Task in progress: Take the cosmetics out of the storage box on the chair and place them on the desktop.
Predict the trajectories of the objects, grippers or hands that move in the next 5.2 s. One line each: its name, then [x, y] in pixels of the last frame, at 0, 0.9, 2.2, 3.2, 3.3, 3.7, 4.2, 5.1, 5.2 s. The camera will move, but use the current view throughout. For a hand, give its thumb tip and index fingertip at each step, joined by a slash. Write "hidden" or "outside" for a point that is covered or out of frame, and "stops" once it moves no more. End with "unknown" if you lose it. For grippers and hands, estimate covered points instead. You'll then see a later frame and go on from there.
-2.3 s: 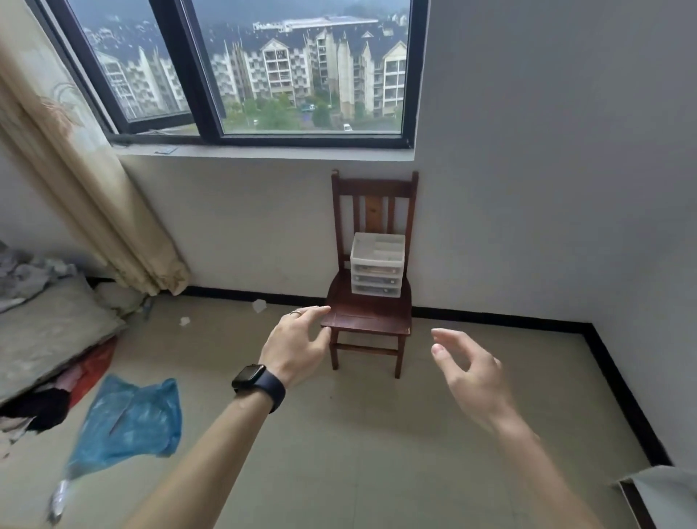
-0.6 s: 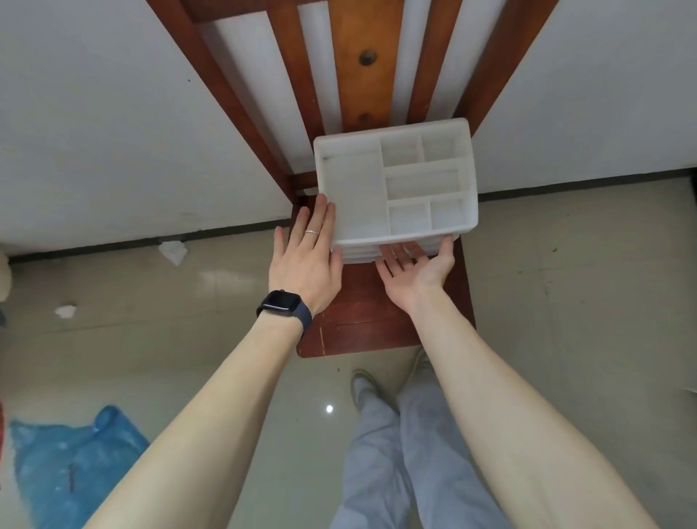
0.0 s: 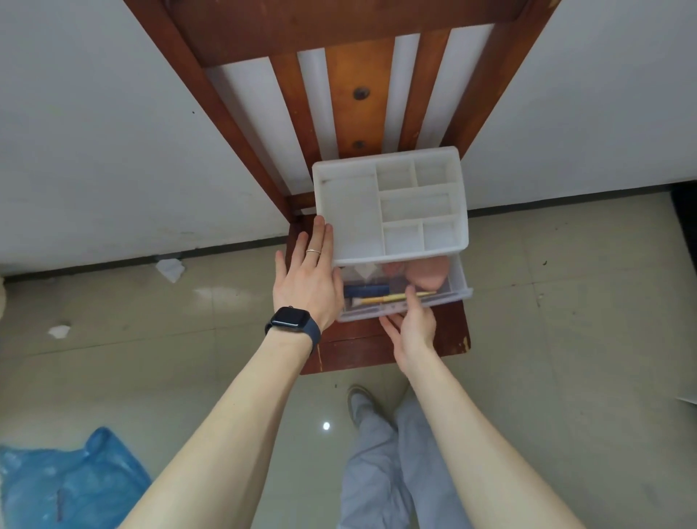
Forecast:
clear plastic drawer: [401, 286] [400, 300] [399, 306] [396, 307] [396, 310] [390, 318] stops
rounded pink compact: [427, 273] [427, 273] [424, 298] [422, 299] [422, 306] [422, 315] [432, 333] hidden hidden
small square pink blush: [393, 268] [393, 268] [403, 295] [386, 322] [385, 325] [379, 334] [364, 333] hidden hidden
left hand: [335, 265]/[324, 222] [336, 269]/[325, 223] [385, 302]/[390, 292] [364, 310]/[370, 305] [368, 311]/[369, 306] [372, 330]/[370, 320] [366, 328]/[358, 317] unknown
right hand: [410, 284]/[404, 295] [400, 327]/[401, 323] [433, 307]/[431, 278] [427, 306]/[436, 295] [426, 311]/[436, 301] [427, 318]/[432, 310] [430, 331]/[434, 319] unknown

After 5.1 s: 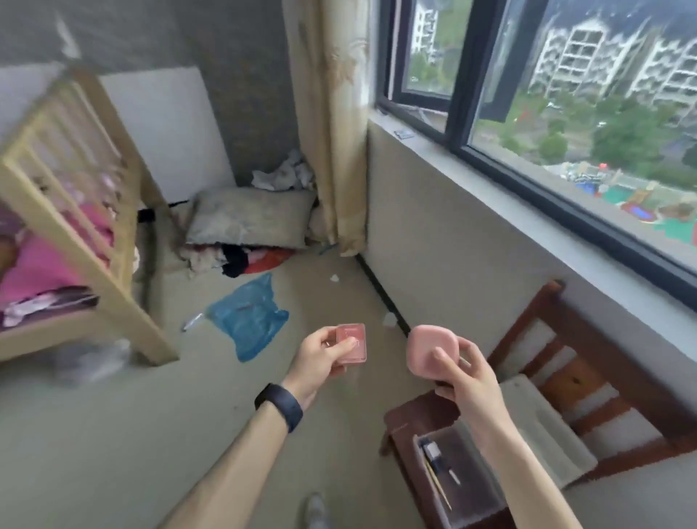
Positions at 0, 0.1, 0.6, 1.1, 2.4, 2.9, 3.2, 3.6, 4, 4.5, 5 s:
rounded pink compact: [431, 351] [360, 350] outside hidden hidden hidden hidden hidden hidden hidden hidden
small square pink blush: [351, 344] [266, 368] hidden hidden hidden hidden hidden hidden hidden hidden hidden
left hand: [353, 341]/[352, 334] [271, 361]/[271, 352] unknown
right hand: [435, 349]/[440, 339] [360, 350]/[363, 338] outside unknown

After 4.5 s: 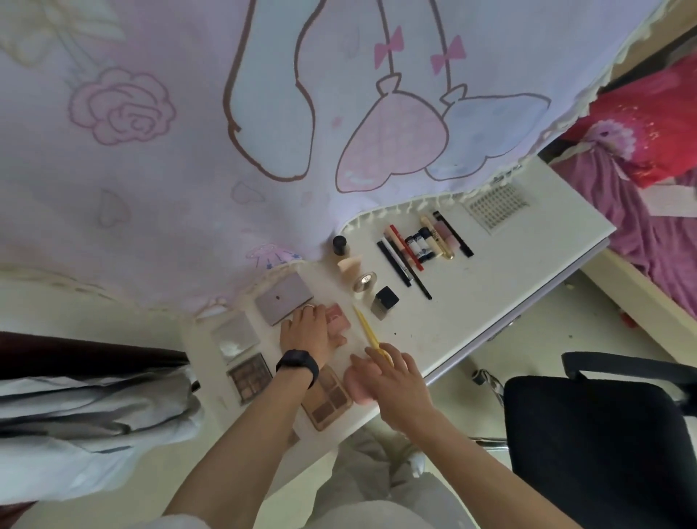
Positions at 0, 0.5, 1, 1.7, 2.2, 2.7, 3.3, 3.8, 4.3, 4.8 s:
left hand: [344, 334]/[322, 311] [402, 390]/[407, 371] outside unknown
right hand: [385, 394]/[354, 350] [497, 479]/[496, 448] outside unknown

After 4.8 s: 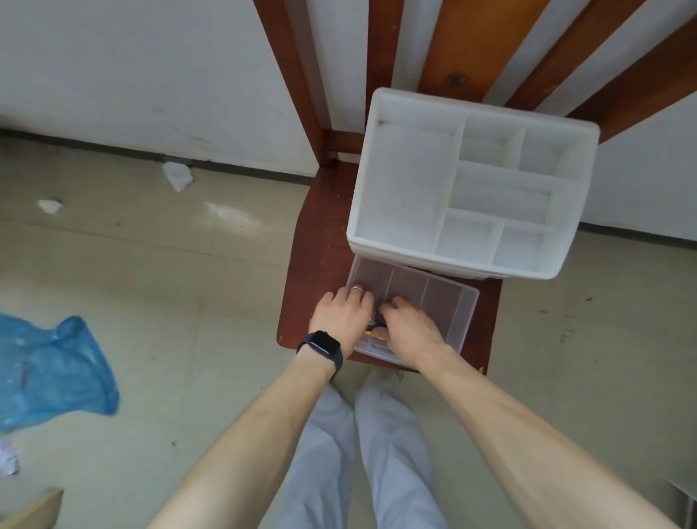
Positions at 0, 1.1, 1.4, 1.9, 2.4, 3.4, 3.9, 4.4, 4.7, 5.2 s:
navy cosmetic tube and slim pink stick: [378, 321] hidden hidden hidden hidden hidden hidden hidden hidden outside

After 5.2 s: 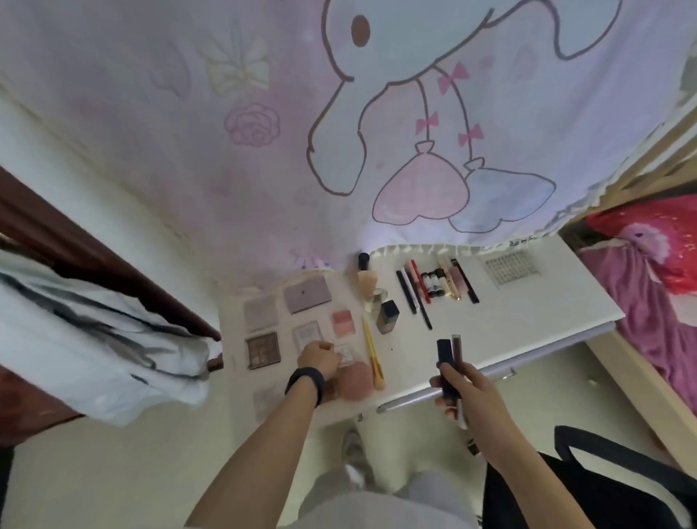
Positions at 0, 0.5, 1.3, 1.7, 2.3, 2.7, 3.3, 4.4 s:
small clear square eyeshadow case: [343, 354] [352, 340] [357, 336] [357, 336] [357, 336] [357, 336] [357, 336] hidden
navy cosmetic tube and slim pink stick: [450, 371] [448, 355] [454, 326] [476, 292] [470, 275] [473, 276] [471, 270] hidden
left hand: [339, 354]/[333, 348] [344, 340]/[340, 333] [348, 347]/[349, 312] [366, 292]/[367, 272] [443, 307]/[439, 276] [438, 314]/[434, 279] [440, 310]/[434, 281] outside
right hand: [439, 369]/[434, 369] [439, 352]/[434, 352] [446, 326]/[444, 327] [472, 292]/[475, 292] [482, 274]/[474, 279] [487, 268]/[482, 269] [477, 274]/[472, 267] [182, 459]/[168, 461]

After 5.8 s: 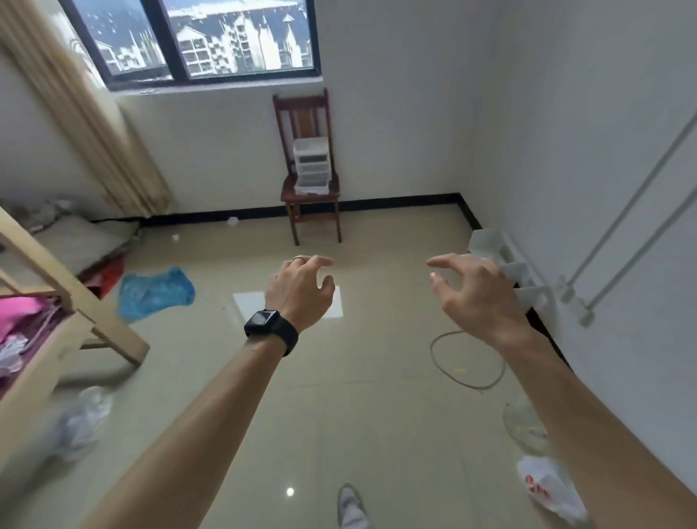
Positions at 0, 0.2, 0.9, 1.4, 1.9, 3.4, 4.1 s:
left hand: [327, 276]/[329, 261] [309, 224]/[311, 213] [305, 127]/[304, 120] [291, 126]/[290, 124] [285, 134]/[285, 134] [298, 188]/[296, 184] [301, 180]/[298, 178]
right hand: [434, 275]/[428, 263] [392, 214]/[387, 205] [355, 115]/[353, 111] [331, 110]/[328, 108] [321, 124]/[319, 124] [314, 188]/[314, 192] [313, 180]/[313, 184]

